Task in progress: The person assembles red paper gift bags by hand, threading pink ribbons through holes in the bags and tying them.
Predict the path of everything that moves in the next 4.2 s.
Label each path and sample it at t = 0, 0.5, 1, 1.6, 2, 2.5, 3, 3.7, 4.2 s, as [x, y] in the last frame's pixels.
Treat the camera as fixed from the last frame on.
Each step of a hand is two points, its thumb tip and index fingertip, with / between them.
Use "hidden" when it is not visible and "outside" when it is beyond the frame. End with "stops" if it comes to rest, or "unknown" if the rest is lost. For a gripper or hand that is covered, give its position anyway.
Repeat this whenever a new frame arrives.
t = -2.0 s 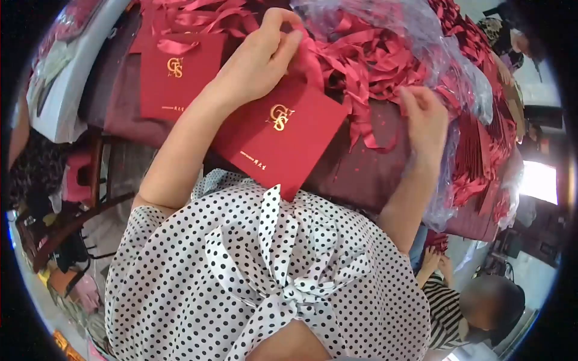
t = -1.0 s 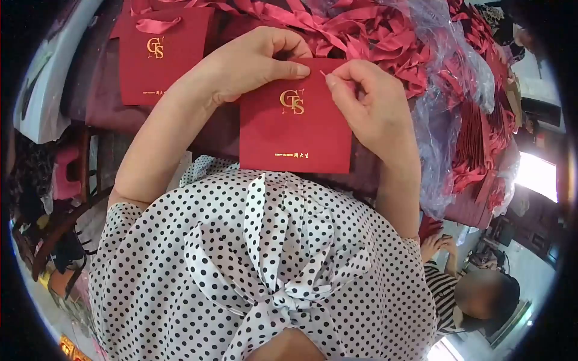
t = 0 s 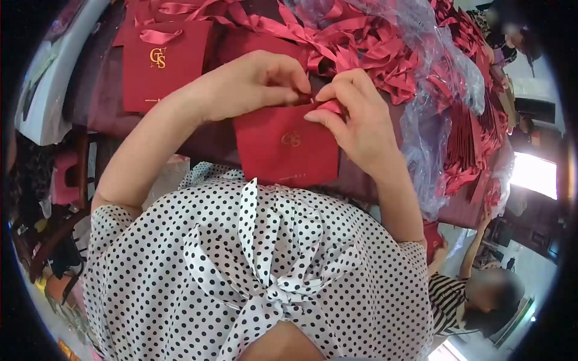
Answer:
red paper gift bag: [288, 143] [285, 148] [294, 143] [303, 135] [294, 144] [285, 156] [281, 155] [278, 161] [288, 151]
pink satin ribbon: [329, 106] [321, 108] [333, 109] [384, 167] [338, 119] [313, 131] [306, 132] [302, 132] [299, 132]
left hand: [296, 87]/[300, 90] [301, 106]/[307, 97] [275, 123]/[266, 106] [279, 108]/[253, 101] [269, 116]/[252, 118] [274, 112]/[267, 122] [275, 116]/[261, 122] [270, 119]/[259, 116] [266, 109]/[261, 113]
right hand: [317, 108]/[325, 89] [318, 125]/[330, 108] [334, 119]/[343, 94] [419, 231]/[425, 209] [343, 146]/[349, 134] [300, 130]/[301, 123] [289, 131]/[298, 126] [283, 138]/[291, 132] [300, 129]/[308, 124]

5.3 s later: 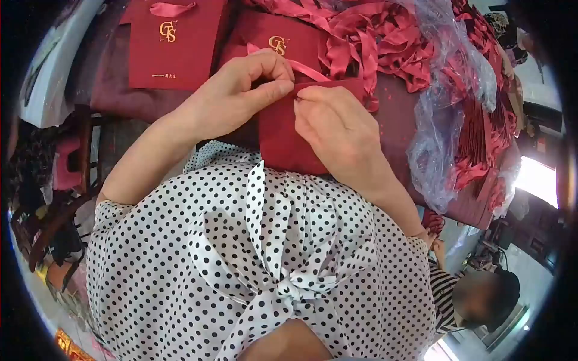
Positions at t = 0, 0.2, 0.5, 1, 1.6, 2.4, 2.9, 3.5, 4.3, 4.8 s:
red paper gift bag: [291, 135] [291, 139] [283, 142] [308, 142] [155, 52] [218, 14] [215, 29] stops
red paper gift bag: [275, 47] [275, 47] [275, 47] [275, 47] [275, 47] [275, 47] [295, 126] [290, 127] [317, 124] [320, 123]
pink satin ribbon: hidden hidden [297, 132] [316, 86] [136, 22] outside outside stops
pink satin ribbon: hidden hidden hidden hidden [377, 63] [372, 94] [366, 96] [365, 115] [383, 106] [364, 91]
left hand: [291, 88]/[285, 90] [289, 89]/[281, 93] [288, 94]/[287, 97] outside [113, 52]/[109, 41] [236, 21]/outside [311, 82]/[323, 72] [322, 94]/[318, 83] [345, 78]/[332, 86] [345, 81]/[345, 84]
right hand: [302, 115]/[305, 108] [298, 112]/[302, 105] [298, 117]/[309, 109] [341, 161]/[347, 150] [325, 110]/[331, 78] [379, 100]/[384, 94] [355, 111]/[359, 106] [359, 111]/[363, 104] [360, 105]/[365, 99] [365, 95]/[371, 89]

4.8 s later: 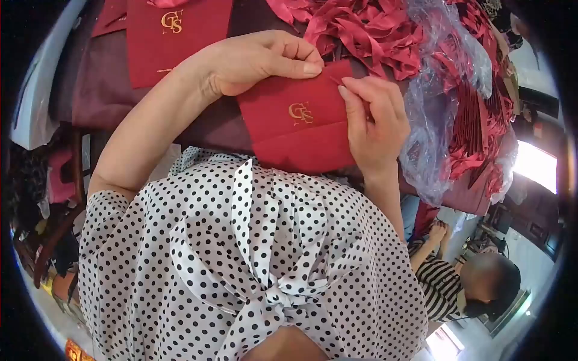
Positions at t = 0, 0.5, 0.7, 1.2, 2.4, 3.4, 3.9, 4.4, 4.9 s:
red paper gift bag: [299, 119] [300, 122] [299, 122] [304, 128] [299, 113] [306, 132] [303, 140] [296, 142] [291, 146]
pink satin ribbon: [341, 83] [353, 103] [355, 106] [338, 96] [368, 80] [359, 104] [337, 122] [377, 113] [307, 123]
left hand: [318, 74]/[319, 77] [323, 73]/[317, 77] [324, 74]/[314, 77] [313, 69]/[307, 73] [282, 94]/[261, 87] [289, 96]/[272, 104] [300, 97]/[287, 105] [295, 102]/[283, 94] [273, 98]/[276, 95]
right hand: [343, 87]/[348, 80] [337, 95]/[345, 90] [334, 97]/[342, 92] [332, 91]/[341, 80] [404, 101]/[407, 82] [356, 136]/[354, 117] [320, 118]/[321, 116] [307, 114]/[315, 114] [292, 124]/[300, 98]

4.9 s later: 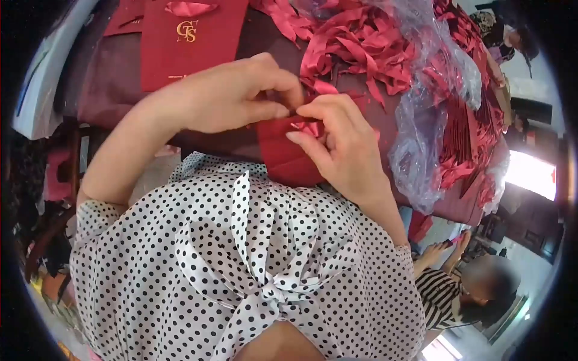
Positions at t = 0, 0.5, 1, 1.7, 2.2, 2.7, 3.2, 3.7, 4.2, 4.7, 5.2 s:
red paper gift bag: [294, 149] [299, 150] [350, 103] [321, 113] [299, 105] [295, 114] [294, 117] [295, 123] [298, 128] [318, 136] [325, 130]
pink satin ribbon: [308, 128] [320, 117] outside [336, 44] [317, 39] [313, 45] [310, 47] [313, 53] [316, 60] [316, 66] [317, 64]
pink satin ribbon: hidden hidden hidden [380, 90] [377, 72] [337, 63] [339, 85] [337, 85] [310, 72] [360, 110] [375, 108]
left hand: [277, 105]/[280, 103] [300, 68]/[287, 67] outside [313, 59]/[317, 54] [307, 67]/[305, 64] [304, 72]/[301, 69] [307, 75]/[302, 73] [306, 79]/[306, 78] [289, 72]/[294, 64] [283, 103]/[278, 90] [296, 96]/[283, 95]
right hand: [294, 130]/[301, 106] [326, 141]/[327, 135] [372, 118]/[377, 111] [384, 101]/[392, 101] [396, 98]/[393, 77] [337, 84]/[327, 66] [326, 82]/[331, 79] [319, 80]/[326, 71] [327, 96]/[335, 84] [354, 113]/[362, 88] [398, 215]/[400, 196]

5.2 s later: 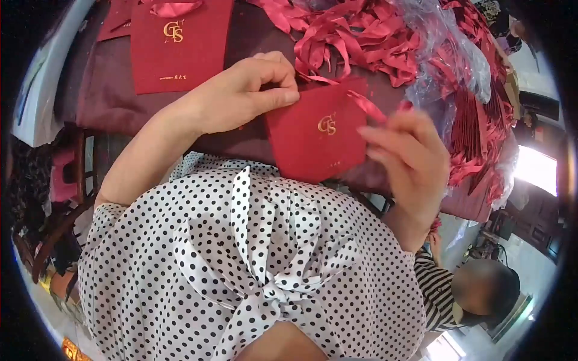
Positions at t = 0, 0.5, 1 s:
red paper gift bag: [318, 131] [312, 142] [309, 143]
pink satin ribbon: [370, 108] [346, 113] [343, 118]
left hand: [287, 95]/[273, 95] [300, 103]/[301, 110] [301, 112]/[290, 116]
right hand: [393, 225]/[395, 206] [323, 114]/[323, 96] [325, 130]/[319, 109]

